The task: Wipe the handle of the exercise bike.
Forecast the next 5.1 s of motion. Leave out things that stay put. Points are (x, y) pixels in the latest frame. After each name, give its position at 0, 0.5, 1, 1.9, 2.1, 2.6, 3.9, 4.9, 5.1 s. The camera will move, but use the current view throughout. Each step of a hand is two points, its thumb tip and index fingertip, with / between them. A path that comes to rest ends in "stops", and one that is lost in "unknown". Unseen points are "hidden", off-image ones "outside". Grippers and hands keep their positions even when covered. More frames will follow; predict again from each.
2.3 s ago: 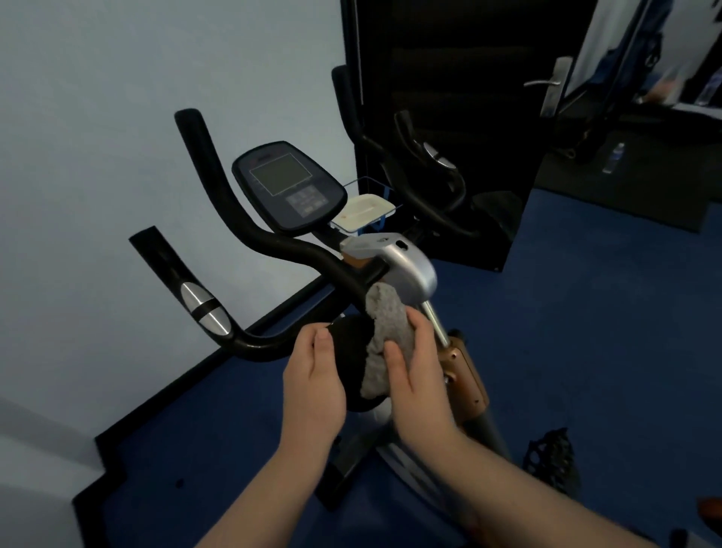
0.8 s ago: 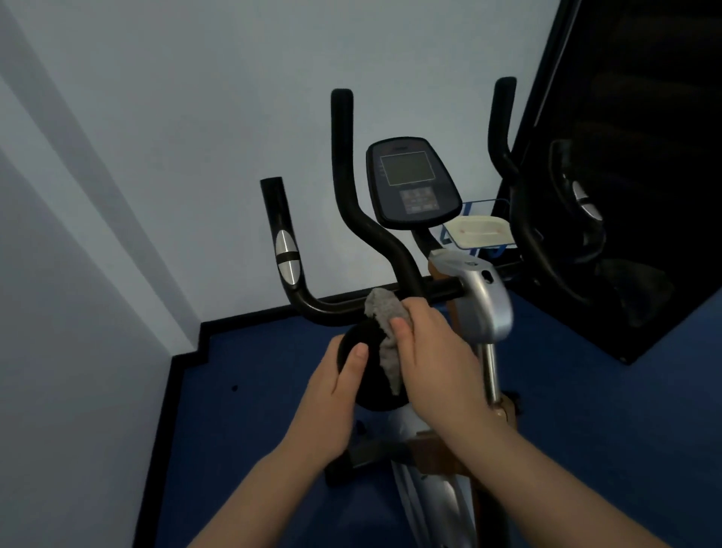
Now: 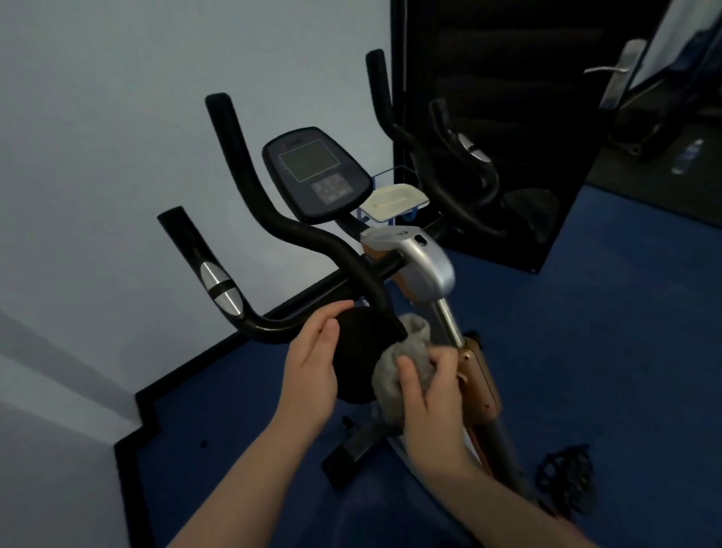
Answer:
grey cleaning cloth: (398, 367) (383, 354) (377, 344) (387, 328) (371, 325) (347, 348) (361, 311) (368, 316) (386, 323)
left hand: (331, 318)/(355, 305) (335, 318)/(357, 303) (330, 318)/(354, 301) (312, 340)/(332, 313) (313, 348)/(331, 318) (305, 350)/(330, 319) (318, 297)/(347, 336) (313, 299)/(346, 328) (319, 296)/(342, 333)
right hand: (398, 358)/(409, 360) (403, 331)/(405, 319) (380, 321)/(384, 289) (375, 316)/(378, 266) (356, 318)/(349, 286) (340, 344)/(330, 304) (367, 312)/(352, 286) (377, 307)/(368, 300) (387, 322)/(384, 319)

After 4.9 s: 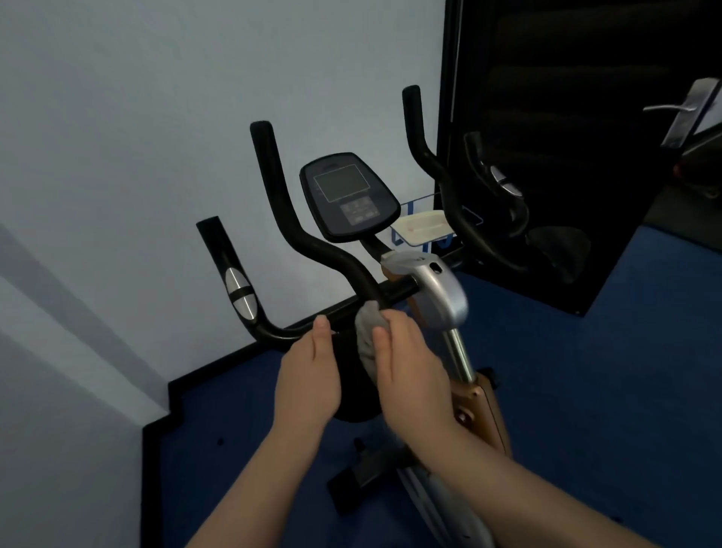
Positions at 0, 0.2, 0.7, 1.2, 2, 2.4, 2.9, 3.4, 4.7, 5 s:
grey cleaning cloth: (369, 337) (385, 346) (367, 342) (373, 342) (374, 343) (373, 344) (392, 299) (383, 273) (329, 248) (347, 256)
left hand: (318, 313)/(348, 345) (324, 311)/(344, 350) (322, 314)/(352, 346) (322, 314)/(349, 346) (319, 317)/(347, 339) (317, 315)/(347, 344) (322, 297)/(342, 316) (322, 294)/(316, 319) (269, 242)/(271, 272) (270, 242)/(272, 273)
right hand: (377, 329)/(373, 321) (385, 345)/(384, 342) (364, 314)/(367, 311) (373, 335)/(367, 321) (384, 333)/(371, 322) (369, 331)/(366, 326) (388, 286)/(383, 274) (380, 269)/(383, 266) (328, 259)/(322, 246) (344, 268)/(340, 258)

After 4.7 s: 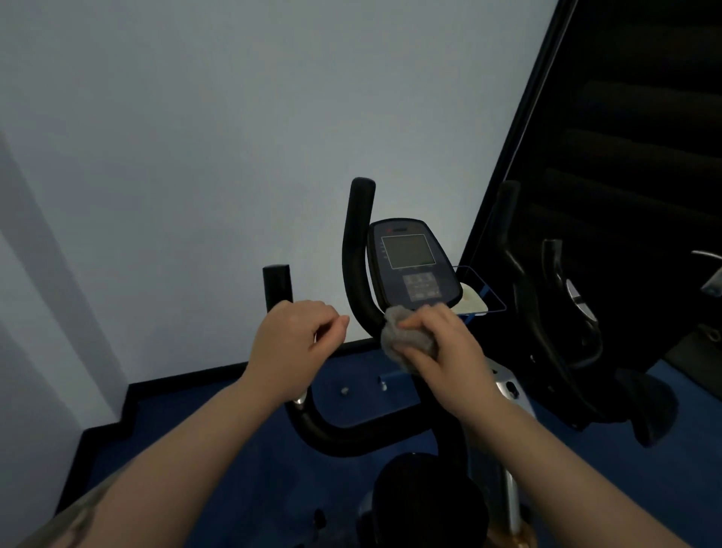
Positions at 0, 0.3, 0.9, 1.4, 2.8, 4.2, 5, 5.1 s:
grey cleaning cloth: (404, 336) (424, 352) (433, 361) (393, 325) (371, 289) (382, 420) (360, 423) (339, 424)
left hand: (343, 314)/(328, 342) (344, 314)/(330, 345) (340, 312)/(324, 342) (340, 312)/(322, 344) (338, 317)/(318, 346) (338, 329)/(324, 358) (336, 333)/(319, 363) (334, 331)/(319, 363)
right hand: (397, 345)/(399, 333) (415, 364)/(419, 355) (421, 359)/(429, 353) (382, 324)/(383, 292) (362, 310)/(356, 282) (394, 443)/(357, 412) (350, 427)/(341, 401) (325, 423)/(337, 417)

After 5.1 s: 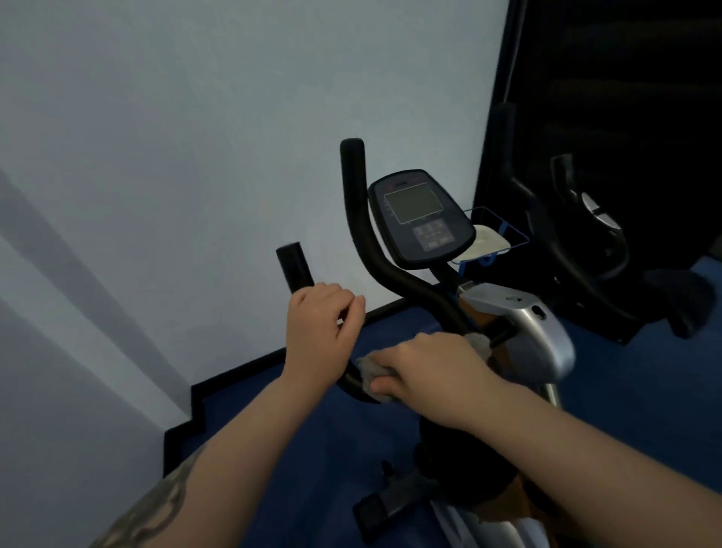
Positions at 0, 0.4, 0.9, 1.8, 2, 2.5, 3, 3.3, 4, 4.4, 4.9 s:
grey cleaning cloth: (378, 375) (377, 358) (335, 340) (312, 303) (298, 284) (370, 361) (415, 351) (407, 355) (500, 319) (486, 321) (485, 326)
left hand: (354, 294)/(348, 326) (337, 331)/(346, 336) (307, 279)/(325, 255) (266, 267)/(288, 238) (268, 266)/(290, 237) (313, 308)/(333, 281) (339, 322)/(365, 313) (336, 321)/(362, 318) (415, 330)/(433, 310) (416, 339)/(422, 321) (420, 338)/(425, 336)
right hand: (365, 377)/(375, 370) (338, 391)/(363, 391) (322, 353)/(341, 322) (311, 287)/(320, 271) (295, 279)/(307, 249) (377, 381)/(363, 337) (435, 361)/(403, 342) (425, 364)/(392, 346) (498, 334)/(480, 294) (492, 344)/(474, 310) (488, 341)/(475, 315)

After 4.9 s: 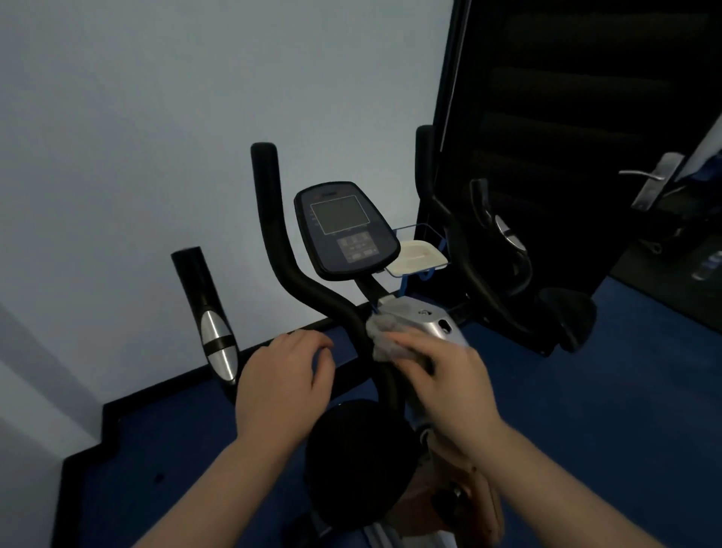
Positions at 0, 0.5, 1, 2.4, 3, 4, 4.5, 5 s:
grey cleaning cloth: (389, 339) (382, 321) (391, 330) (400, 326) (372, 381) (404, 460) (387, 383) (353, 425)
left hand: (324, 351)/(332, 349) (327, 352)/(334, 348) (327, 354)/(334, 355) (328, 356)/(334, 362) (319, 381)/(343, 370) (319, 404)/(350, 418) (313, 401)/(345, 424) (312, 406)/(355, 397)
right hand: (392, 355)/(380, 328) (392, 330)/(376, 312) (396, 346)/(384, 322) (383, 328)/(394, 343) (367, 366)/(364, 374) (438, 408)/(421, 422) (391, 374)/(386, 381) (344, 438)/(357, 401)

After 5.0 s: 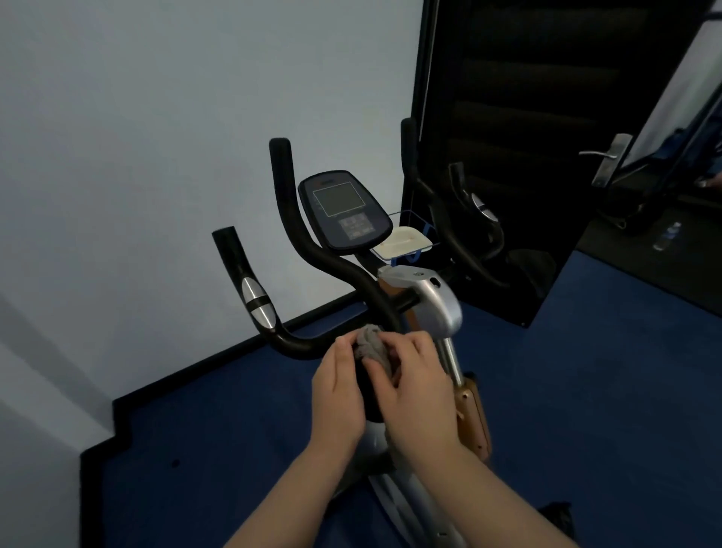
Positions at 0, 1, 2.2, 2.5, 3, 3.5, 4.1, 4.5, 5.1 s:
grey cleaning cloth: (373, 349) (398, 354) (336, 349) (365, 329) (373, 315) (397, 295) (401, 306) (372, 319) (405, 320)
left hand: (341, 337)/(372, 331) (396, 327)/(389, 306) (371, 302)/(339, 291) (355, 321)/(339, 292) (355, 286)/(341, 300) (396, 296)/(377, 269) (383, 294)/(381, 301) (368, 277)/(368, 281) (341, 322)/(357, 317)
right hand: (368, 357)/(375, 333) (406, 334)/(409, 327) (358, 287)/(347, 274) (386, 243)/(390, 262) (387, 260)/(417, 281) (384, 236)/(367, 258) (415, 244)/(403, 253) (389, 315)/(380, 288) (401, 337)/(404, 312)

